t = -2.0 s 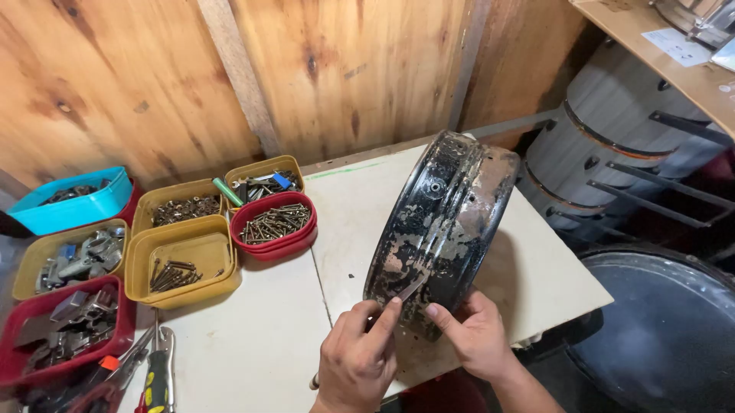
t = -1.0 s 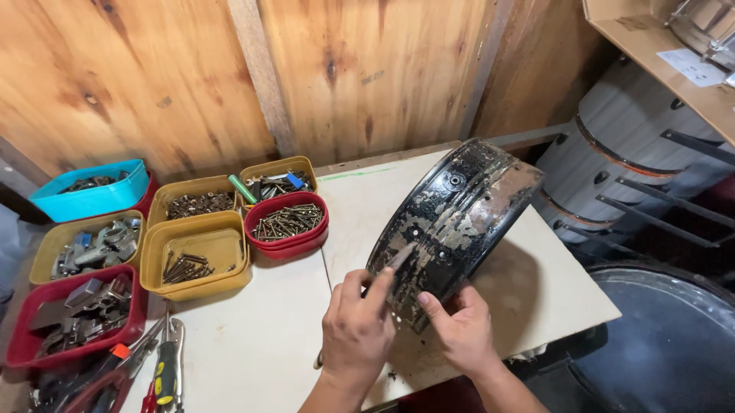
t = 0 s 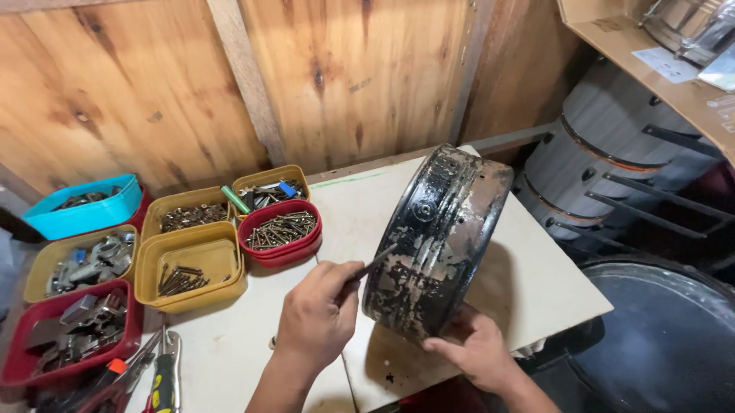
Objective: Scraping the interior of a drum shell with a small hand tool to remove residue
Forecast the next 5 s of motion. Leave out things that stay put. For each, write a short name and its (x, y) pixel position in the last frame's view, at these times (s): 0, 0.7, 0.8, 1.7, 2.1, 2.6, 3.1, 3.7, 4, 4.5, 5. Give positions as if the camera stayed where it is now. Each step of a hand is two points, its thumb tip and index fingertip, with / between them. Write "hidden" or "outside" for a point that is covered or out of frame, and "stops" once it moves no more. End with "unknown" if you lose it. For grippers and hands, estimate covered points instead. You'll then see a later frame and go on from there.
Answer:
scraping knife with striped handle: (343, 287) (344, 299) (352, 300) (368, 311) (379, 318) (376, 321) (376, 322) (379, 336) (372, 323) (377, 324) (382, 322)
left hand: (350, 288)/(362, 265) (351, 304)/(360, 279) (357, 301)/(366, 272) (371, 316)/(375, 282) (381, 323)/(392, 291) (380, 323)/(390, 290) (381, 323)/(385, 289) (385, 338)/(400, 309) (379, 325)/(380, 289) (384, 322)/(390, 287) (389, 322)/(394, 289)
right hand: (424, 340)/(431, 307) (427, 338)/(441, 346) (426, 331)/(433, 323) (419, 318)/(416, 308) (420, 319)/(416, 314) (421, 322)/(415, 311) (420, 323)/(414, 311) (424, 319)/(419, 320) (424, 314)/(420, 307) (423, 313)/(423, 319) (423, 310)/(421, 317)

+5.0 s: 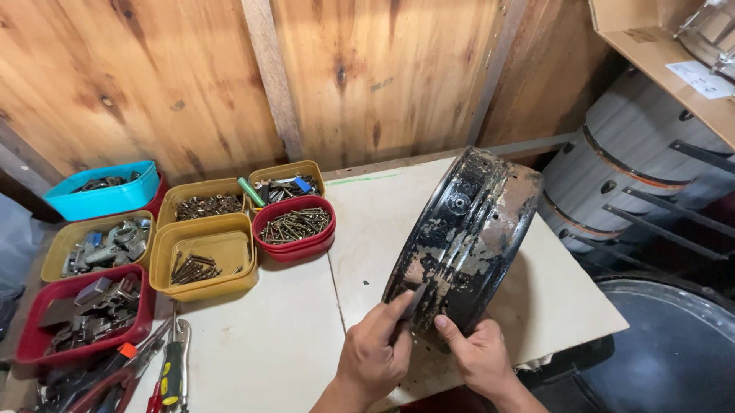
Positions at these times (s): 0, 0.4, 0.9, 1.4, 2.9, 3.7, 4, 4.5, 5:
black drum shell with peeling paint: (463, 242) (461, 243) (461, 243) (466, 244) (470, 231) (470, 233) (472, 230) stops
scraping knife with striped handle: (396, 327) (395, 327) (397, 327) (378, 334) (387, 287) (372, 274) (375, 265) (381, 281) (385, 277)
left hand: (403, 327)/(411, 294) (401, 325)/(408, 291) (406, 330)/(413, 292) (397, 337)/(425, 309) (404, 286)/(419, 251) (398, 276)/(421, 255) (405, 270)/(435, 249) (409, 278)/(429, 250) (412, 279)/(438, 259)
right hand: (437, 316)/(434, 323) (436, 321)/(431, 325) (438, 319)/(430, 308) (451, 312)/(452, 300) (460, 298)/(467, 291) (471, 302)/(479, 295) (475, 296)/(486, 286) (470, 292)/(483, 291) (472, 290)/(484, 281)

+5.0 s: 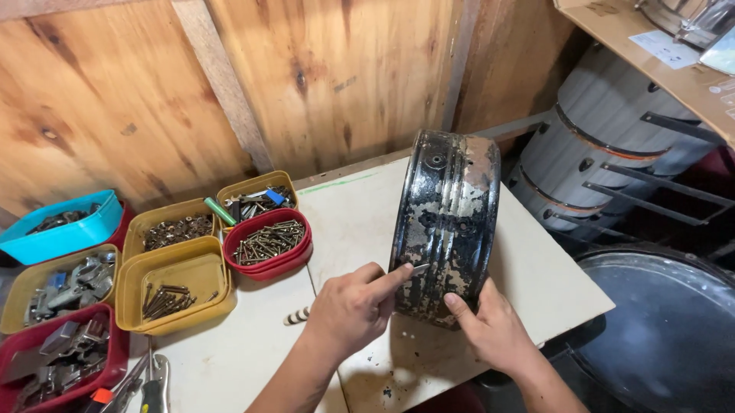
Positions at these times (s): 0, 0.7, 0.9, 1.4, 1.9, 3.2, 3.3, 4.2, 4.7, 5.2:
scraping knife with striped handle: (357, 293) (353, 301) (351, 289) (359, 295) (347, 289) (365, 301) (364, 308) (348, 308) (377, 326) (384, 331)
left hand: (386, 291)/(410, 268) (391, 307)/(412, 294) (377, 288)/(401, 268) (388, 290)/(406, 269) (377, 286)/(398, 265) (393, 293)/(401, 269) (394, 297)/(405, 269) (370, 304)/(389, 285) (409, 326)/(412, 305) (400, 325)/(404, 295)
right hand: (450, 294)/(463, 281) (457, 291)/(467, 267) (455, 292)/(466, 268) (455, 292)/(465, 270) (454, 293)/(465, 265) (454, 293)/(465, 272) (454, 292)/(463, 271) (456, 291)/(465, 272) (455, 293)/(466, 274) (448, 301)/(460, 291)

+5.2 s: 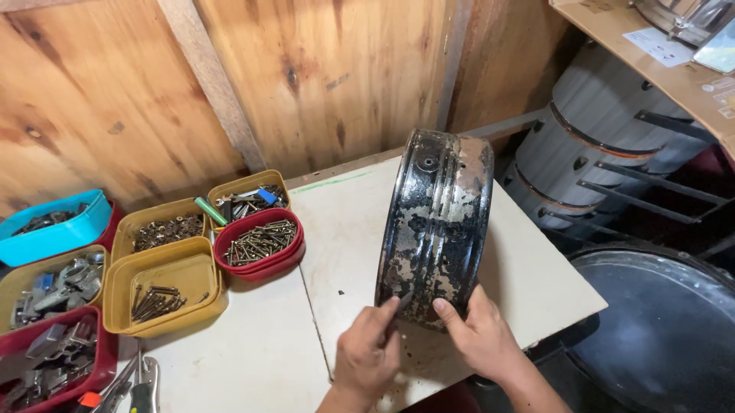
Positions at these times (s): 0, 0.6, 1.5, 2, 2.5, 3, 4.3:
scraping knife with striped handle: (374, 333) (359, 320) (361, 326) (366, 318) (374, 319) stops
left hand: (391, 326)/(395, 297) (381, 310)/(384, 281) (375, 314)/(381, 294) (388, 312)/(390, 295) (392, 308)/(391, 297) (390, 315)/(396, 294) (398, 307)/(401, 296)
right hand: (440, 302)/(453, 292) (442, 297)/(459, 299) (399, 301)/(434, 329) (399, 289)/(438, 315) (401, 286)/(424, 301) (410, 292)/(437, 307) (410, 289)/(462, 312)

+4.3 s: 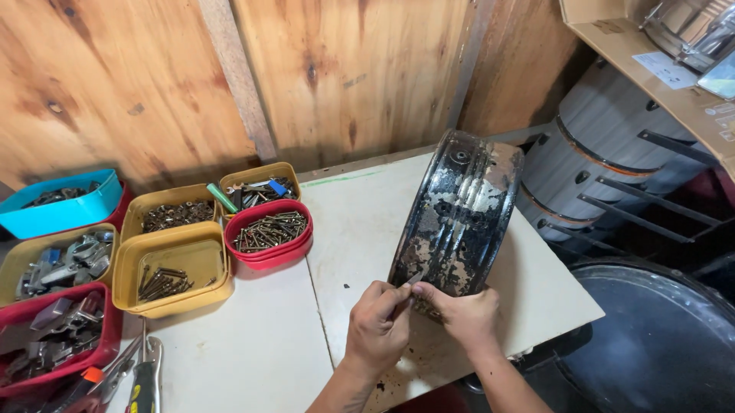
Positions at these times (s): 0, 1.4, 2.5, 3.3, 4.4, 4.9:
black drum shell with peeling paint: (457, 221) (458, 223) (464, 226) (461, 233) stops
scraping knife with striped handle: (388, 307) (405, 311) (363, 296) (365, 258) (367, 279) (364, 283)
left hand: (409, 299)/(412, 289) (420, 306)/(413, 297) (398, 298)/(413, 290) (420, 255)/(436, 243) (421, 274)/(436, 254) (412, 277)/(435, 261)
right hand: (418, 285)/(468, 309) (420, 288)/(448, 307) (454, 302)/(457, 297) (454, 291)/(457, 286) (455, 309)/(458, 306) (456, 306)/(461, 314)

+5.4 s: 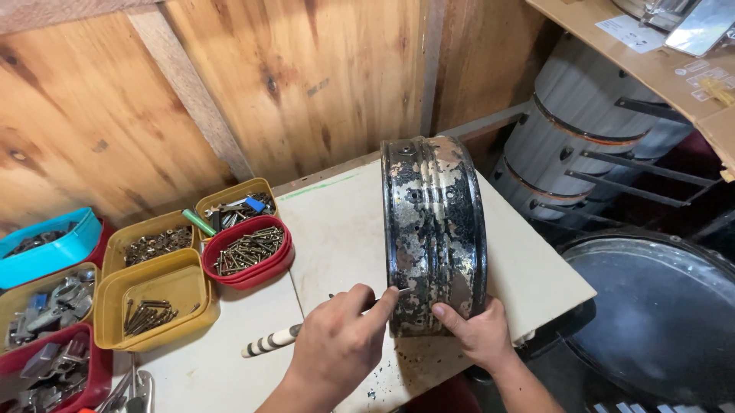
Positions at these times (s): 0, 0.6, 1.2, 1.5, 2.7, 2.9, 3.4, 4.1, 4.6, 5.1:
scraping knife with striped handle: (325, 320) (329, 304) (336, 319) (322, 272) (322, 282) (323, 280) (321, 276) (326, 288) (327, 293) (329, 303)
left hand: (371, 312)/(394, 291) (382, 295)/(398, 269) (389, 322)/(408, 292) (363, 263)/(383, 235) (377, 273)/(392, 260) (386, 277)/(395, 256) (377, 264)/(391, 248) (381, 284)/(401, 262) (384, 289)/(403, 261) (385, 302)/(409, 275)
right hand: (435, 305)/(438, 304) (435, 304)/(438, 301) (436, 299)/(438, 292) (435, 303)/(448, 306) (437, 311)/(445, 306) (438, 315)/(443, 304) (436, 312)/(445, 302) (433, 305)/(451, 311) (422, 288)/(486, 240) (419, 291)/(472, 251)

